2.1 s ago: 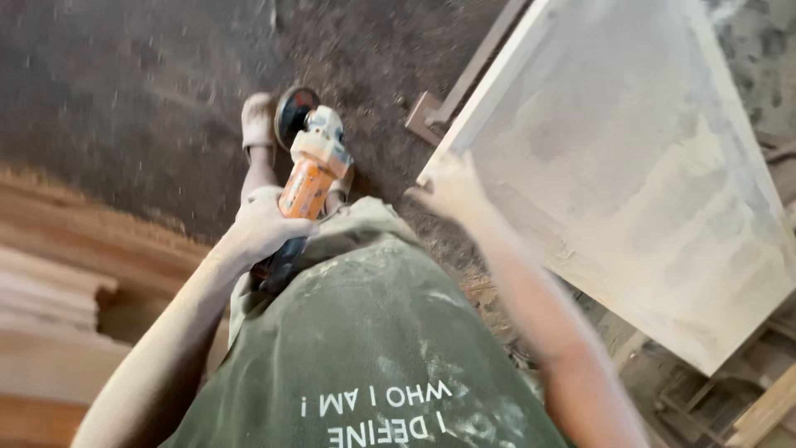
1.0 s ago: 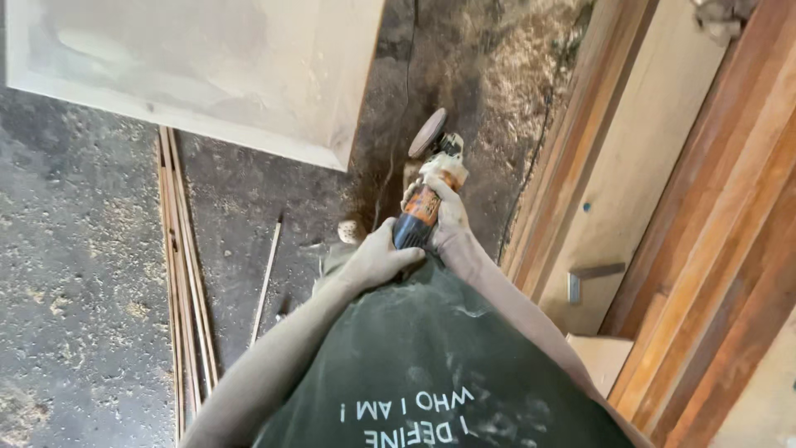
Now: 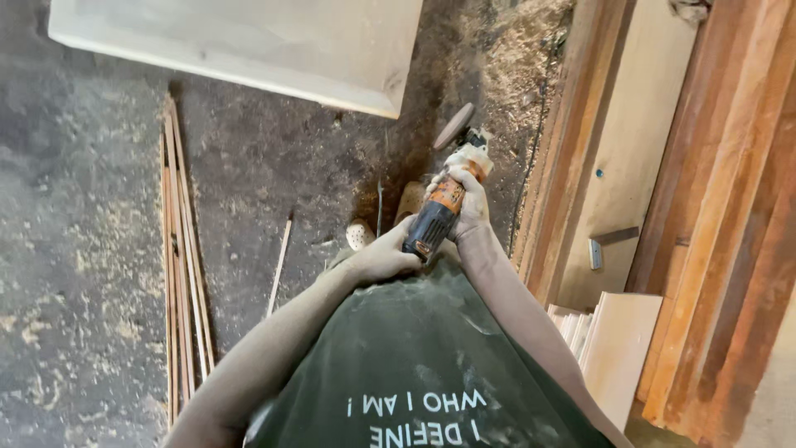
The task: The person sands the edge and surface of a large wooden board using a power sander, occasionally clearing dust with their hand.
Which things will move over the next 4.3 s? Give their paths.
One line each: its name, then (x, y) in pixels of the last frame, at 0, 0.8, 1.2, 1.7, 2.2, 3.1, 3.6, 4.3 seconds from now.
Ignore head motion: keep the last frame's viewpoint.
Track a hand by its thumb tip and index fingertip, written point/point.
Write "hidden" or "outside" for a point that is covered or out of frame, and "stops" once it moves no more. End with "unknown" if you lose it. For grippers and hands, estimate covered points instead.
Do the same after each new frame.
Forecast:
orange and black angle grinder sander: (446, 195) (425, 146) (437, 80) (427, 128) (422, 139) (436, 50) (439, 46) outside
left hand: (419, 263)/(427, 216) (445, 161)/(442, 162) (454, 90)/(453, 98) (443, 137)/(442, 139) (441, 143)/(441, 149) (455, 49)/(454, 58) (452, 56)/(452, 63) outside
right hand: (455, 168)/(447, 167) (419, 133)/(411, 142) (431, 66)/(422, 76) (421, 113)/(413, 122) (416, 126)/(407, 134) (427, 40)/(419, 53) (433, 37)/(422, 46) outside

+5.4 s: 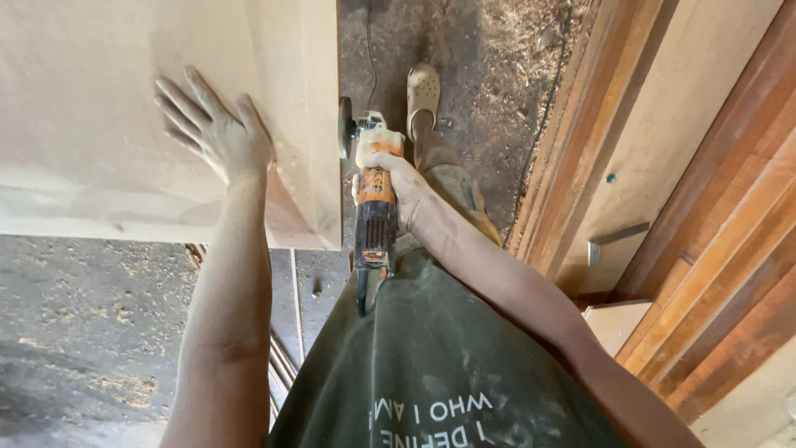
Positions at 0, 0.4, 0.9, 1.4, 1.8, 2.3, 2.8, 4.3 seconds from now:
orange and black angle grinder sander: (377, 185) (381, 85) outside outside outside outside outside outside
left hand: (237, 94)/(183, 69) (239, 66)/(179, 40) outside outside outside outside outside outside
right hand: (368, 161)/(361, 166) (369, 44)/(361, 57) outside outside outside outside outside unknown

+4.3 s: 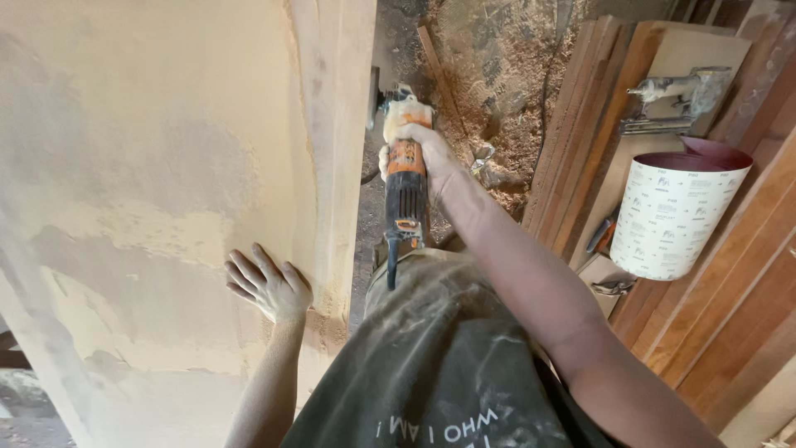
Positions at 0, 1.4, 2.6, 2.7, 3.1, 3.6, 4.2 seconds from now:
orange and black angle grinder sander: (407, 157) outside outside outside outside outside outside
left hand: (284, 261)/(251, 245) outside outside outside outside outside outside
right hand: (397, 131)/(390, 139) outside outside outside outside outside outside

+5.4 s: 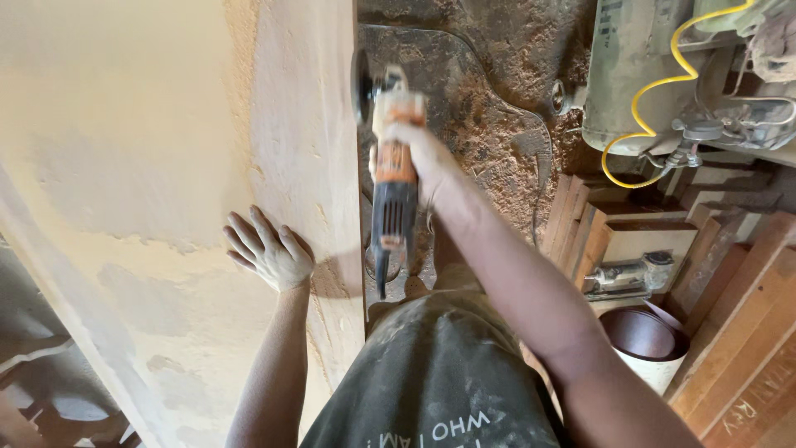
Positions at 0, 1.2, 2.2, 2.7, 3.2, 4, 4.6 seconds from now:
orange and black angle grinder sander: (396, 162) (401, 133) (400, 193) (394, 300) (394, 300) (397, 202) (393, 294)
right hand: (382, 136)/(378, 133) (390, 101)/(381, 110) (391, 169)/(383, 173) (384, 284)/(378, 278) (385, 283)/(381, 284) (385, 181)/(381, 181) (382, 276)/(380, 274)

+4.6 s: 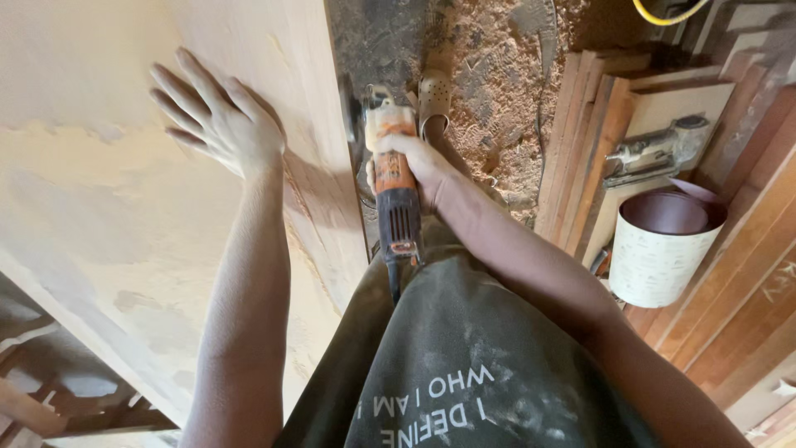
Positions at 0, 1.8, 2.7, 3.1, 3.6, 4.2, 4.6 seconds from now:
orange and black angle grinder sander: (393, 172) (396, 192) (405, 300) (405, 260) (399, 195) (406, 289) (408, 334)
right hand: (376, 148)/(373, 150) (383, 167)/(376, 168) (396, 284)/(395, 286) (394, 241)/(390, 245) (387, 178)/(381, 180) (395, 276)/(390, 274) (398, 319)/(393, 318)

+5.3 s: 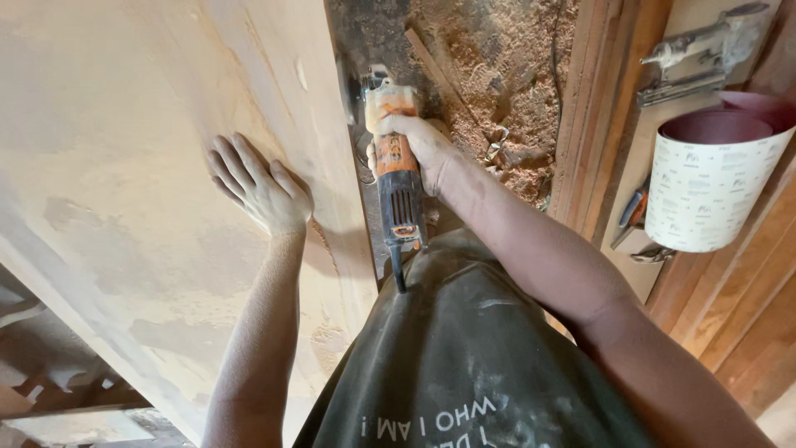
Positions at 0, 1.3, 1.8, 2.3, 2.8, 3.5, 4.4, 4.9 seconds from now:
orange and black angle grinder sander: (396, 154) (410, 293) (413, 313) (405, 238) (409, 294) (414, 371) (414, 305) (421, 385)
left hand: (273, 160)/(231, 135) (261, 172)/(237, 153) (312, 271)/(278, 258) (314, 278)/(279, 265) (310, 274)/(277, 262) (324, 331)/(298, 319) (325, 324)/(298, 312) (317, 323)/(291, 309)
right hand: (379, 128)/(375, 137) (399, 279)/(394, 273) (401, 301)/(398, 295) (392, 226)/(386, 220) (396, 283)/(393, 276) (406, 362)/(403, 364) (403, 295)/(397, 289) (412, 376)/(409, 373)

